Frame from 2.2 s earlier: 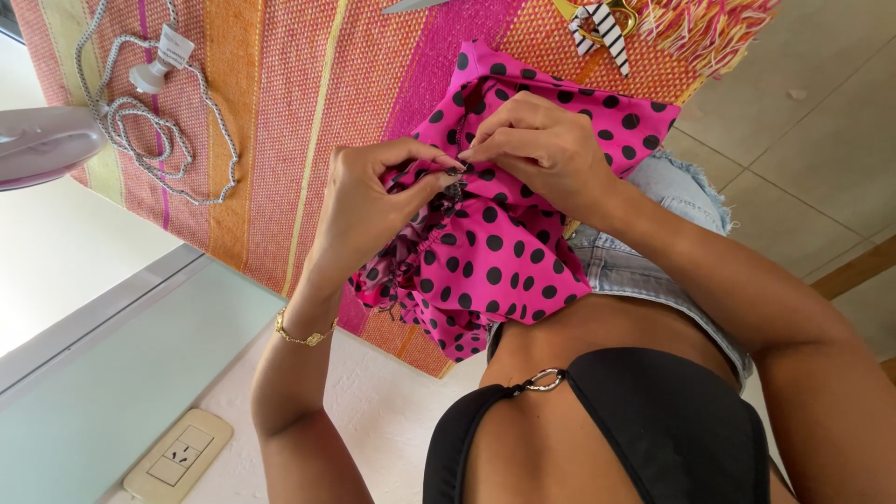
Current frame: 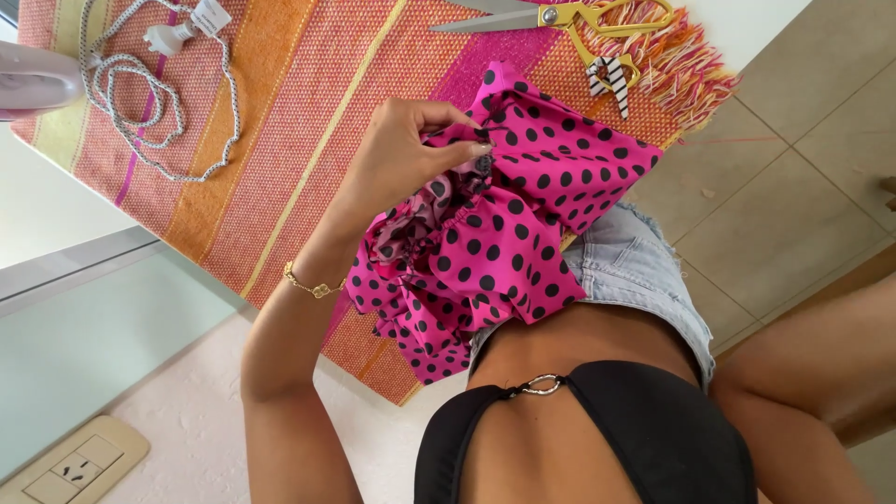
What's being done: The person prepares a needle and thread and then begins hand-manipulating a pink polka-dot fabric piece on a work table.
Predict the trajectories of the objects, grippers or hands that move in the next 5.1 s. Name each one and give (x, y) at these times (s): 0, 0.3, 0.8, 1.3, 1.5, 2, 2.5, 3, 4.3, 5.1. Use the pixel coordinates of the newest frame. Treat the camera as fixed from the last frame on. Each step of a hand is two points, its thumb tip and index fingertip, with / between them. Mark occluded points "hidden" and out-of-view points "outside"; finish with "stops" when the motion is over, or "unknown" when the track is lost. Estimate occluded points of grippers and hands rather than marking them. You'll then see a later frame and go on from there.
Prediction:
sewing needle with red thread: hidden hidden (497, 158) (504, 160) (507, 161) (511, 164) (513, 164) hidden (712, 245) (508, 219)
left hand: (484, 147)/(483, 148) (489, 148)/(485, 148) (492, 148)/(488, 146) (500, 150)/(500, 139) (502, 153)/(500, 148) (500, 173)/(507, 128) (504, 170)/(503, 131) (499, 155)/(504, 135) (495, 148)/(501, 129) (473, 197)/(458, 133)

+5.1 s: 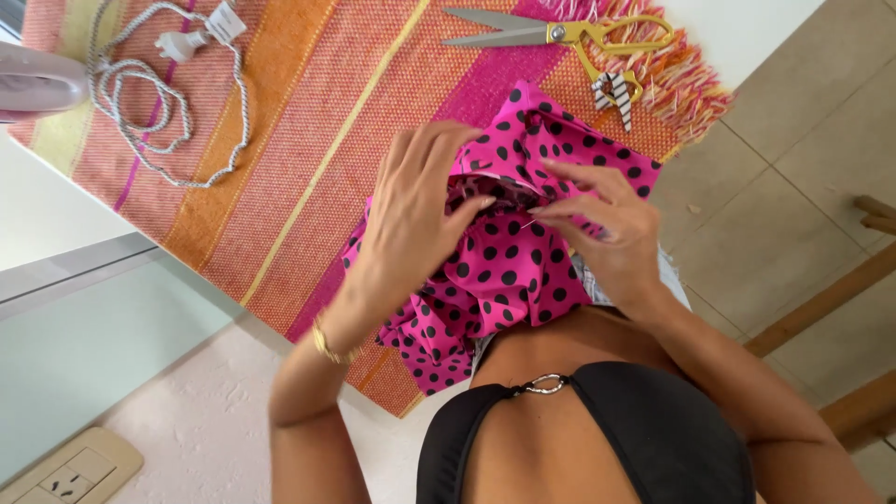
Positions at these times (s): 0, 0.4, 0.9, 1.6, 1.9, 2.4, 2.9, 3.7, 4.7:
pink polka-dot fabric: (497, 238) (489, 256) (392, 481) (433, 293) (432, 287) (433, 277) (411, 278) (403, 267) (398, 277)
sewing needle with red thread: (528, 224) hidden hidden hidden hidden hidden hidden (376, 180) (376, 185)
left hand: (492, 203)/(481, 141) (402, 271)/(390, 270) outside (373, 218)/(371, 205) (381, 217)/(379, 207) (378, 211)/(377, 213) (378, 217)/(366, 189) (365, 203)/(331, 196) (354, 209)/(344, 196)
right hand: (539, 210)/(535, 208) (514, 192)/(512, 204) (535, 409)/(514, 399) (446, 195)/(448, 177) (538, 232)/(538, 223) (561, 76)/(563, 64) (386, 183)/(388, 176) (386, 173)/(387, 171) (384, 171)/(383, 177)

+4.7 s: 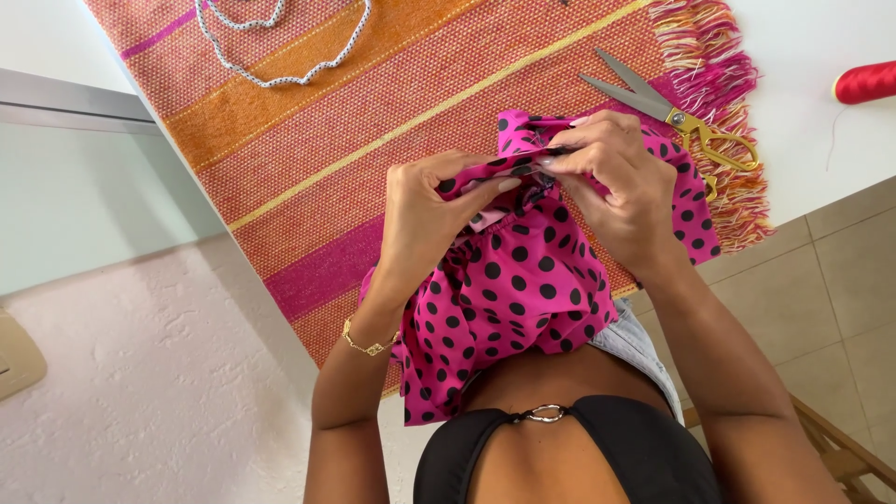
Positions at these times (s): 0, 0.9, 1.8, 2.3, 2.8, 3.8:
pink polka-dot fabric: (515, 266) (525, 263) (526, 262) (527, 262) (532, 259) (536, 259)
left hand: (511, 182)/(505, 164) (507, 168)/(507, 153) (512, 167)/(514, 158) (514, 171)/(517, 163) (517, 172)/(515, 158) (525, 182)/(525, 169)
right hand: (547, 159)/(547, 164) (568, 163)/(552, 167) (557, 155)/(552, 167) (556, 153)/(554, 167) (575, 146)/(570, 162) (570, 146)/(573, 151)

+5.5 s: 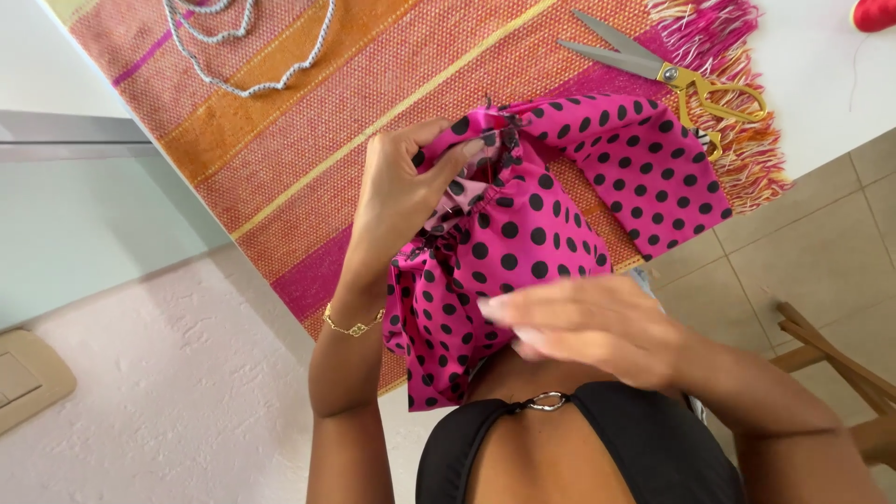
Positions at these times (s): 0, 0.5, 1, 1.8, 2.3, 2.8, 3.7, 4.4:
pink polka-dot fabric: (521, 231) (519, 229) (517, 240) (500, 245) stops
sewing needle with red thread: (483, 287) hidden hidden hidden hidden (528, 165) (487, 151) hidden
left hand: (482, 149)/(488, 147) (479, 142)/(484, 149) (485, 150)/(488, 156) (479, 159)/(488, 145) (477, 162)/(469, 134) (481, 154)/(475, 138) (471, 155)/(469, 140) (477, 157)/(481, 147)

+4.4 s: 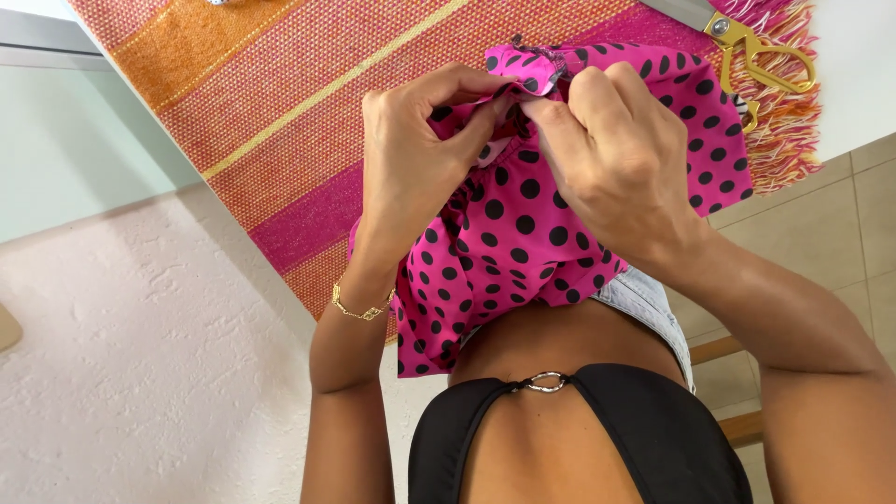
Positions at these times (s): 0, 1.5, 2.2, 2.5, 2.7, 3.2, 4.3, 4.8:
pink polka-dot fabric: (525, 203) (536, 204) (536, 198) (539, 195) (539, 197) (540, 196) (547, 207) (548, 209)
left hand: (506, 99)/(513, 87) (503, 118)/(515, 99) (506, 118)/(489, 91) (500, 112)/(486, 110) (504, 105)/(491, 122) (507, 109)/(507, 87) (527, 135)/(532, 115) (533, 137)/(536, 115)
right hand: (543, 77)/(567, 121) (563, 58)/(562, 74) (586, 52)/(563, 76) (566, 72)/(563, 85) (553, 76)/(570, 111) (578, 50)/(571, 75) (563, 69)/(564, 81) (577, 67)/(573, 81)

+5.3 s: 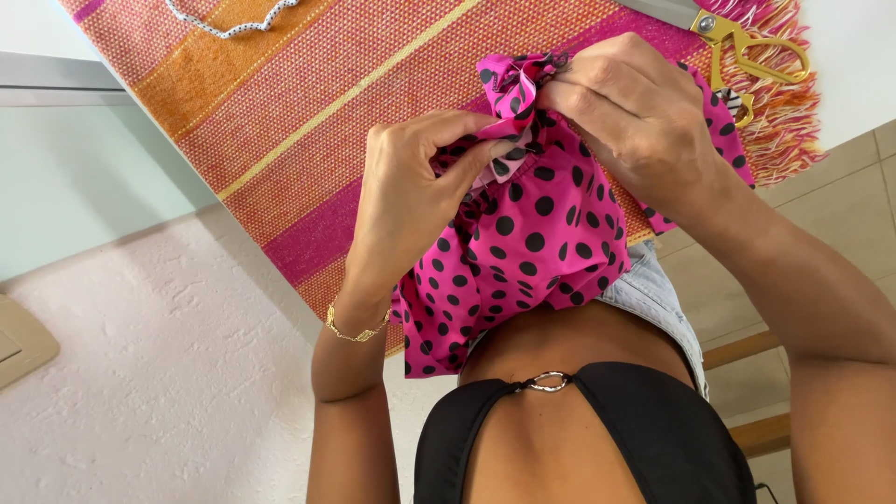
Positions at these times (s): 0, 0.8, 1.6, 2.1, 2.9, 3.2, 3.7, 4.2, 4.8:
pink polka-dot fabric: (532, 213) (534, 213) (538, 214) (539, 213) (533, 215) (527, 169) (540, 195) (557, 195) (522, 198)
sewing needle with red thread: hidden hidden hidden hidden (513, 158) (499, 219) (649, 326) (759, 404) (623, 264)
left hand: (511, 146)/(513, 125) (511, 148)/(511, 123) (514, 150)/(512, 128) (514, 150)/(511, 129) (502, 147)/(505, 129) (500, 137)/(500, 119) (481, 120)/(489, 98) (485, 117)/(491, 95) (482, 136)/(457, 137)
right hand: (550, 78)/(544, 91) (550, 82)/(546, 94) (551, 87)/(548, 98) (552, 84)/(545, 98) (523, 158)/(527, 155) (481, 243)/(482, 242) unknown

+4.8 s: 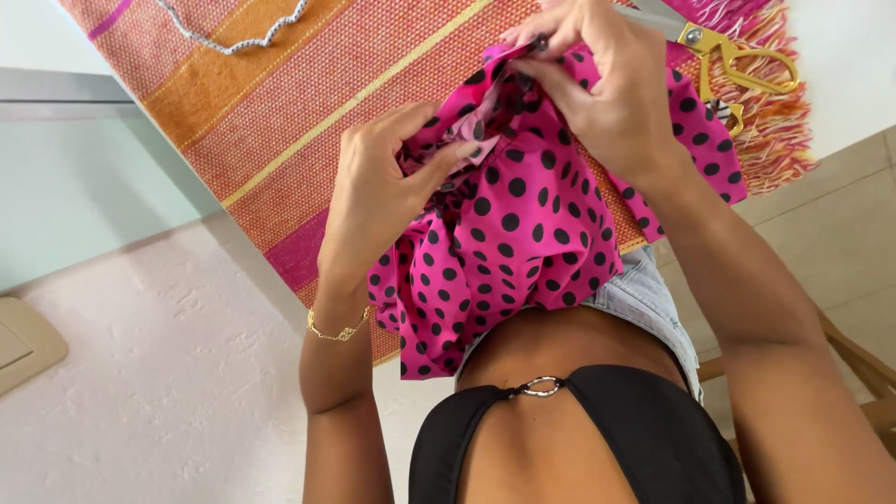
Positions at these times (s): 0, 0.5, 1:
pink polka-dot fabric: (515, 203) (492, 197) (496, 198)
sewing needle with red thread: (615, 269) (472, 125) (473, 111)
right hand: (511, 58)/(550, 65) (494, 99)/(481, 108) (488, 93)/(488, 93)

